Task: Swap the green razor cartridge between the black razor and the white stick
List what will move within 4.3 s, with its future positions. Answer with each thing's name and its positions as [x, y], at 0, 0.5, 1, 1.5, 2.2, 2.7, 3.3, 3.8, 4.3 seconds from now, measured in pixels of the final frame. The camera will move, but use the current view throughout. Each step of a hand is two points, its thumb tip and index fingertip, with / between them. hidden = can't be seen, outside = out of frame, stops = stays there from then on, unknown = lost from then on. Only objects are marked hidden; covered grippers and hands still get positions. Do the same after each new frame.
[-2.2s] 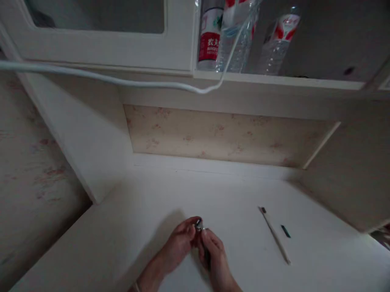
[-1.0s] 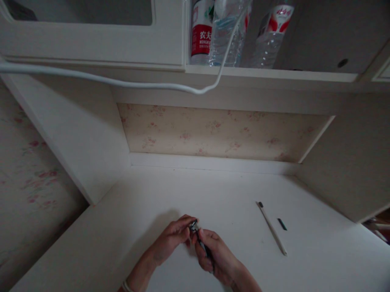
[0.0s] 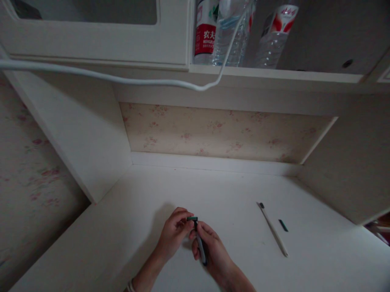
black and grey razor with green head: [199, 240] [198, 240] [227, 223] [260, 216] [258, 220] stops
left hand: [193, 222]/[195, 218] [193, 221]/[194, 220] [196, 220]/[198, 217] [194, 220]/[197, 216] [200, 225]/[200, 232] [197, 234]/[203, 226] [195, 244]/[204, 232] [193, 257]/[212, 238] [192, 259]/[212, 239]
right hand: [199, 224]/[193, 230] [197, 225]/[189, 231] [223, 216]/[223, 215] [258, 216]/[257, 216] [198, 232]/[195, 235] [195, 242]/[189, 234] [195, 249]/[186, 246] [194, 261]/[184, 260] [193, 263]/[182, 260]

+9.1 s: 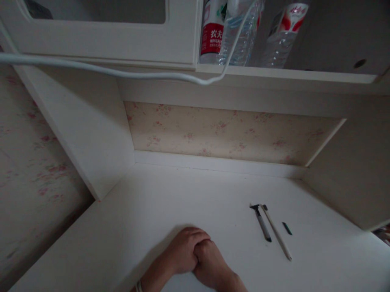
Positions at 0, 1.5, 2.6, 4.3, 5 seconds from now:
black and grey razor with green head: [261, 221] [261, 221] [261, 221] [245, 216] [209, 221]
left hand: [194, 259]/[213, 241] [194, 258]/[213, 241] [192, 257]/[212, 241] [205, 240]/[212, 235] [206, 231]/[209, 228]
right hand: [196, 263]/[184, 253] [195, 263]/[184, 253] [194, 261]/[184, 252] [248, 219]/[245, 205] [205, 221]/[210, 212]

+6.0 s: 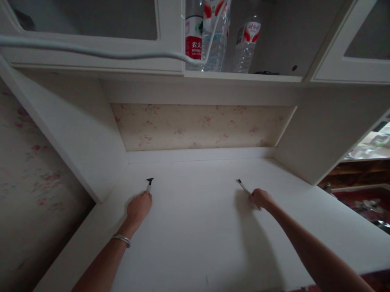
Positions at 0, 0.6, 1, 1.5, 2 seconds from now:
white stick toothbrush with dark bristles: [249, 194] [165, 192] [158, 189] stops
right hand: [248, 196]/[252, 200] [164, 194]/[169, 197] [158, 192]/[162, 192] [206, 185]/[209, 186] [272, 198]/[258, 187]

